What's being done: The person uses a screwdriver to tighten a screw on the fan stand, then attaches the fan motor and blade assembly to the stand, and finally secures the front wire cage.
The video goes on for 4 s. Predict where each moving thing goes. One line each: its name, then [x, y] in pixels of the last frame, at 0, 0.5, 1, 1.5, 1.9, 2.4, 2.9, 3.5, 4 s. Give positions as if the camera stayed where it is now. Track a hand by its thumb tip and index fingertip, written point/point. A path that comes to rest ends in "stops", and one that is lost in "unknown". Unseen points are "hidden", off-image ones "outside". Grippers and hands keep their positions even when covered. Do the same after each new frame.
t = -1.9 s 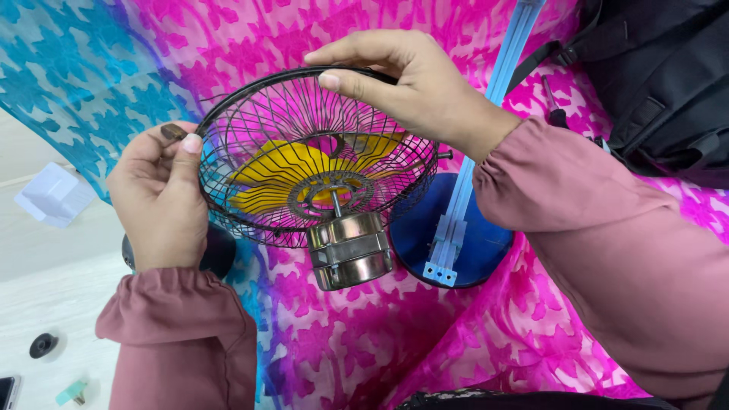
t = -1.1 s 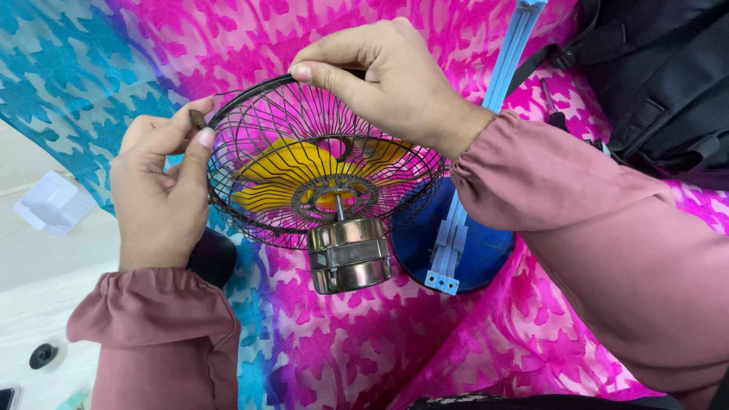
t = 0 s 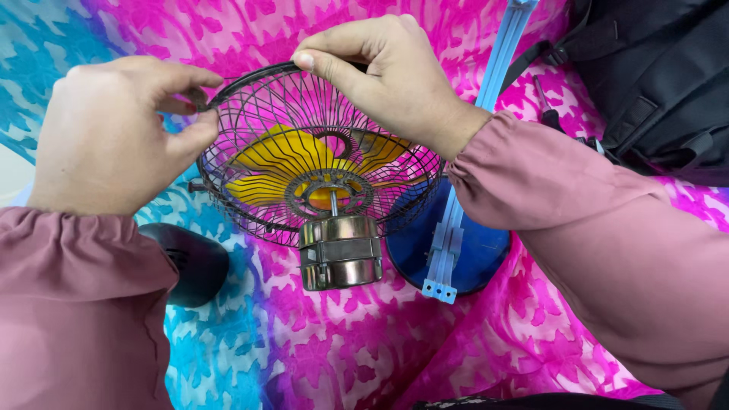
fan head with wire cage, yellow blades and motor: [321, 171] [324, 166] [324, 165] [328, 172] [333, 171] [328, 183] [294, 162] [325, 184] [322, 182]
small dark metal clip: [198, 98] [201, 100] [204, 101] [206, 103] [209, 107] [224, 130] [210, 94] [266, 128] [259, 124]
left hand: [217, 117]/[210, 78] [225, 114]/[227, 85] [231, 120]/[232, 87] [220, 114]/[210, 76] [225, 118]/[219, 85] [240, 135]/[237, 106] [229, 106]/[214, 68] [271, 143]/[264, 114] [257, 137]/[256, 108]
right hand: [305, 59]/[301, 48] [292, 91]/[278, 58] [278, 83]/[263, 56] [283, 90]/[261, 70] [279, 79]/[273, 77] [278, 128]/[278, 111] [286, 111]/[273, 78] [321, 116]/[294, 116] [291, 121]/[299, 124]

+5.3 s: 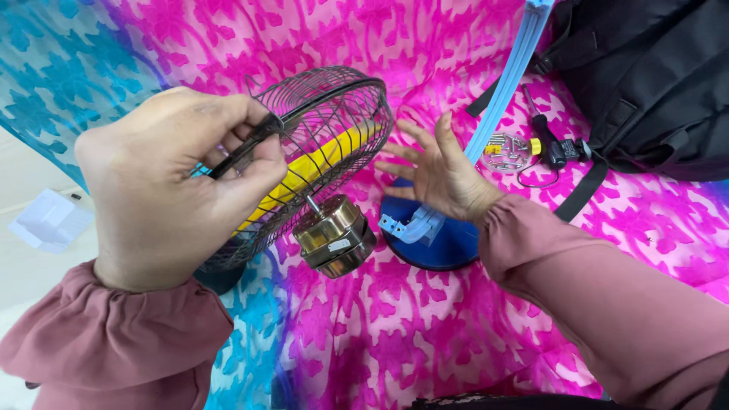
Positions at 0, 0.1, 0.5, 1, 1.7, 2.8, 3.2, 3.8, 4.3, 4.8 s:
fan head with wire cage, yellow blades and motor: [310, 171] [307, 179] [297, 147] [327, 141] [326, 145] [325, 153] [322, 152] [322, 152] [316, 156] [320, 157]
small dark metal clip: [271, 123] [265, 117] [173, 55] [205, 99] [200, 113] [204, 134] [202, 134] [196, 138] [188, 151] [195, 155]
left hand: [266, 142]/[254, 118] [267, 125]/[247, 106] [209, 72]/[186, 56] [222, 109]/[214, 97] [211, 128]/[201, 109] [196, 144]/[203, 126] [182, 149]/[200, 139] [180, 127]/[211, 136] [179, 142]/[213, 150] [194, 148]/[210, 170]
right hand: [449, 120]/[394, 126] [463, 122]/[395, 139] [433, 120]/[366, 136] [435, 101]/[395, 108] [422, 118]/[412, 106] [411, 108]/[400, 124] [411, 109]/[401, 122] [422, 105]/[395, 117] [414, 103]/[386, 117] [411, 106]/[393, 115]

